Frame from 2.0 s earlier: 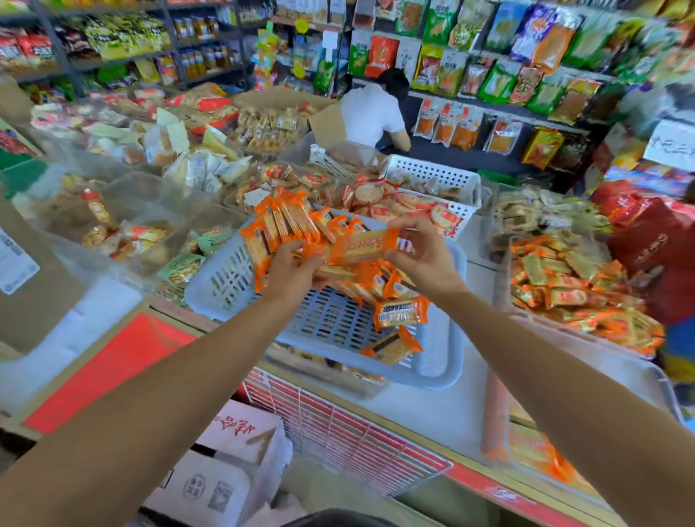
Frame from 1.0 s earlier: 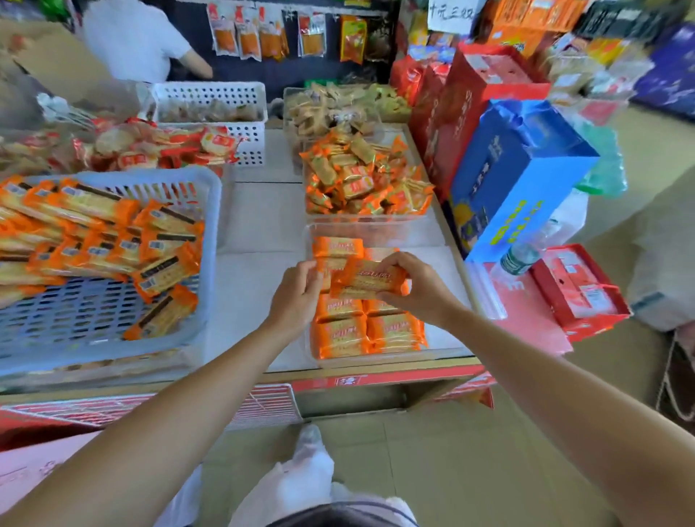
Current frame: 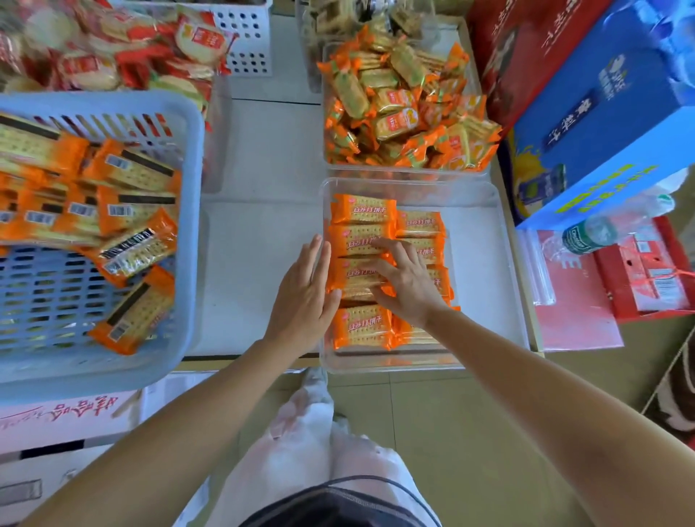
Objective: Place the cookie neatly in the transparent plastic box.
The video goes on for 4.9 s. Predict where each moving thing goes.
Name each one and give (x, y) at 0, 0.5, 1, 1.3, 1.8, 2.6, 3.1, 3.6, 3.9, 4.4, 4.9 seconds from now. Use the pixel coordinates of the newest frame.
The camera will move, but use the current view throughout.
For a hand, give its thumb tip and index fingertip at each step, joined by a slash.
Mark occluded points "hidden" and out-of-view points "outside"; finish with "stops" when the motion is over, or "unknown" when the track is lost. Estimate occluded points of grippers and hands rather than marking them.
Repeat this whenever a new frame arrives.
orange-wrapped cookie packet: hidden hidden hidden outside outside outside outside outside outside outside (177, 248)
orange-wrapped cookie packet: hidden hidden hidden (18, 141) (18, 141) outside outside outside outside outside (194, 218)
left hand: (341, 282)/(327, 243) (336, 312)/(347, 295) outside outside outside outside outside outside outside outside (146, 204)/(136, 186)
right hand: (373, 287)/(364, 265) (373, 268)/(364, 257) (50, 267)/(44, 268) outside outside outside outside outside outside outside (219, 261)/(224, 190)

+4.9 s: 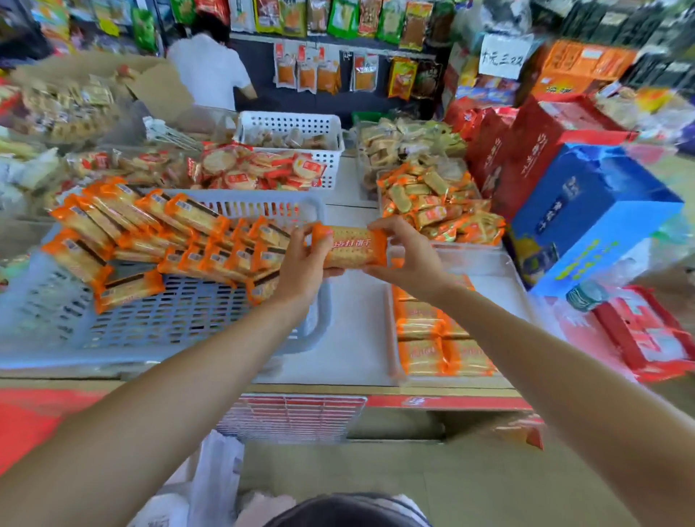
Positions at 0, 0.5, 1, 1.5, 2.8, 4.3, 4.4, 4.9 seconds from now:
orange-wrapped cookie packet: (349, 255) (451, 323) (432, 352) hidden hidden hidden hidden hidden
orange-wrapped cookie packet: (350, 244) (447, 311) (429, 343) (422, 339) stops
orange-wrapped cookie packet: (77, 258) (77, 258) (77, 258) (77, 258) (77, 258) (125, 230) (125, 236) (135, 246)
orange-wrapped cookie packet: (195, 217) (195, 217) (195, 217) (195, 217) (195, 217) hidden hidden (178, 207)
left hand: (328, 235)/(324, 226) (427, 291)/(421, 292) (418, 340)/(402, 312) (416, 344)/(399, 314) (83, 285)/(68, 259) (88, 232)/(88, 231) (88, 236)/(79, 231) (100, 238)/(89, 229)
right hand: (364, 267)/(370, 229) (463, 331)/(457, 296) (446, 367)/(439, 332) (438, 352)/(426, 316) (149, 246)/(142, 234) (121, 226)/(129, 205) (131, 211)/(135, 197) (173, 218)/(173, 195)

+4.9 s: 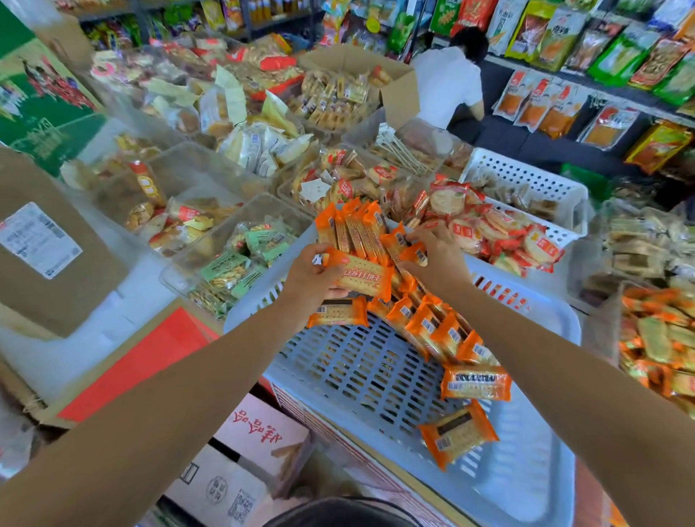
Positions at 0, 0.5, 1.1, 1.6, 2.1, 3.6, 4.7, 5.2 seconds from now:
orange-wrapped cookie packet: (359, 276) (379, 298) (473, 344) outside outside hidden hidden hidden
orange-wrapped cookie packet: (410, 252) (415, 269) (484, 332) outside outside outside stops
orange-wrapped cookie packet: hidden hidden hidden hidden hidden hidden (419, 330) (408, 311)
left hand: (345, 267)/(337, 250) (372, 285)/(361, 270) (445, 298)/(448, 300) outside/(664, 413) outside (692, 518)/(687, 466) (327, 306)/(320, 263) (308, 299)/(300, 254)
right hand: (401, 261)/(410, 237) (433, 267)/(439, 241) (490, 363)/(518, 327) outside outside outside (419, 331)/(418, 311) (392, 317)/(401, 291)

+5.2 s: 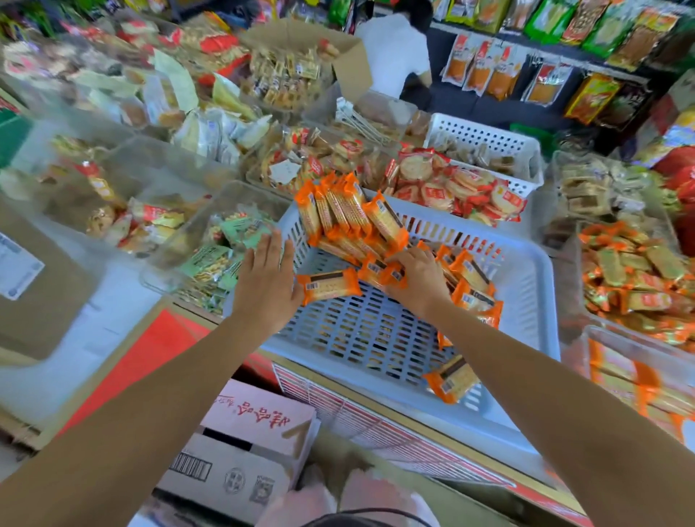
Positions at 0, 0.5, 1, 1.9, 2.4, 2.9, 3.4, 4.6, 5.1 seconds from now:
orange-wrapped cookie packet: (397, 274) (406, 253) (373, 268) (394, 274) (439, 282) (609, 343) outside hidden hidden
orange-wrapped cookie packet: hidden (446, 295) (440, 288) (435, 254) (453, 269) (616, 335) outside (670, 385) hidden
left hand: (302, 277)/(287, 234) (408, 275)/(400, 236) (366, 284)/(369, 249) (387, 285)/(392, 253) (430, 293)/(424, 237) (592, 355)/(586, 291) outside (654, 438)/(641, 388) outside/(690, 386)
right hand: (384, 283)/(388, 256) (424, 247)/(424, 230) (420, 294)/(422, 262) (463, 247)/(463, 248) (473, 292)/(472, 254) (627, 371)/(634, 325) outside (672, 435)/(677, 394) outside/(679, 347)

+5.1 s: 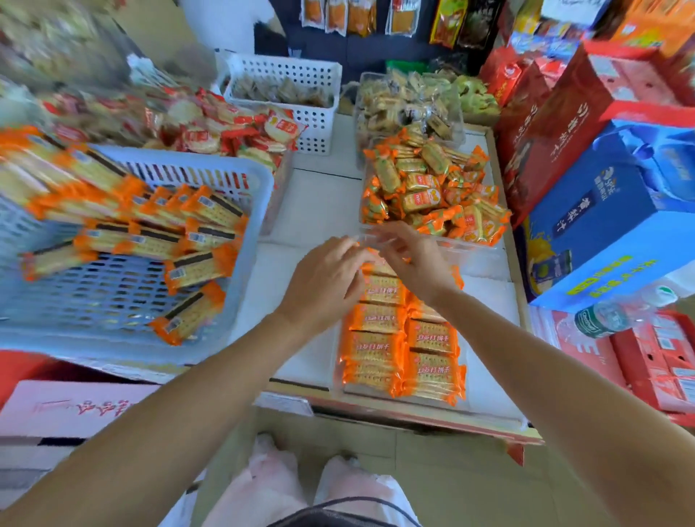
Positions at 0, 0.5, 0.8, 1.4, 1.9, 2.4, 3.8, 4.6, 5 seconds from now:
orange-wrapped cookie packet: (57, 259) (57, 259) (57, 259) (60, 265) outside outside (26, 235) (323, 296) (430, 328)
orange-wrapped cookie packet: (108, 237) (108, 237) (108, 237) (108, 237) (108, 237) (102, 239) (56, 218) (337, 286) (437, 319)
left hand: (358, 269)/(369, 262) (47, 260)/(45, 234) outside outside outside outside outside (314, 330)/(311, 267) (387, 340)/(386, 295)
right hand: (387, 243)/(377, 229) (104, 232)/(99, 225) (59, 246)/(57, 230) (35, 276)/(29, 249) outside (35, 251)/(48, 206) (63, 238)/(47, 202) (334, 324)/(342, 268) (435, 350)/(452, 314)

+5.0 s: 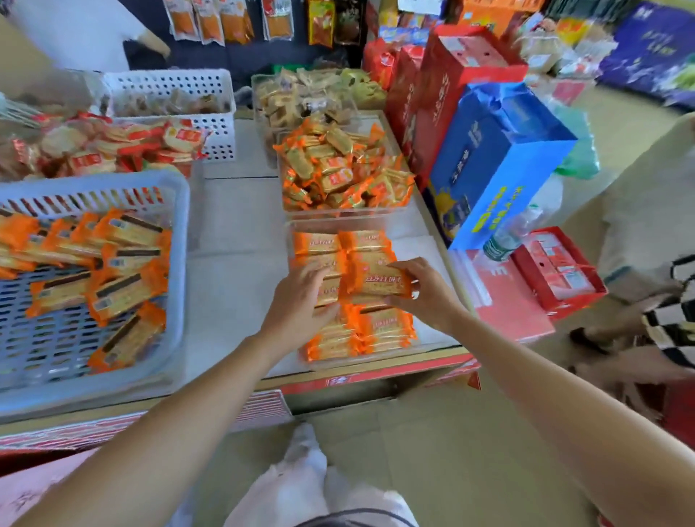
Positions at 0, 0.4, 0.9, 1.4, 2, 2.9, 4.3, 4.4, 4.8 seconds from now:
orange-wrapped cookie packet: (379, 276) (382, 281) (378, 291) (369, 291) (369, 291) hidden hidden hidden hidden
orange-wrapped cookie packet: (62, 292) (62, 292) (62, 292) (62, 292) (62, 292) (62, 292) (25, 268) (35, 273) (26, 290)
left hand: (341, 302)/(329, 264) (343, 300)/(337, 265) (351, 302)/(338, 268) (352, 298)/(336, 268) (351, 292)/(342, 267) outside outside outside outside
right hand: (383, 300)/(389, 266) (391, 295)/(391, 265) (389, 300)/(385, 268) (374, 296)/(380, 257) (371, 275)/(369, 253) (4, 294)/outside outside outside (86, 312)/(86, 296)

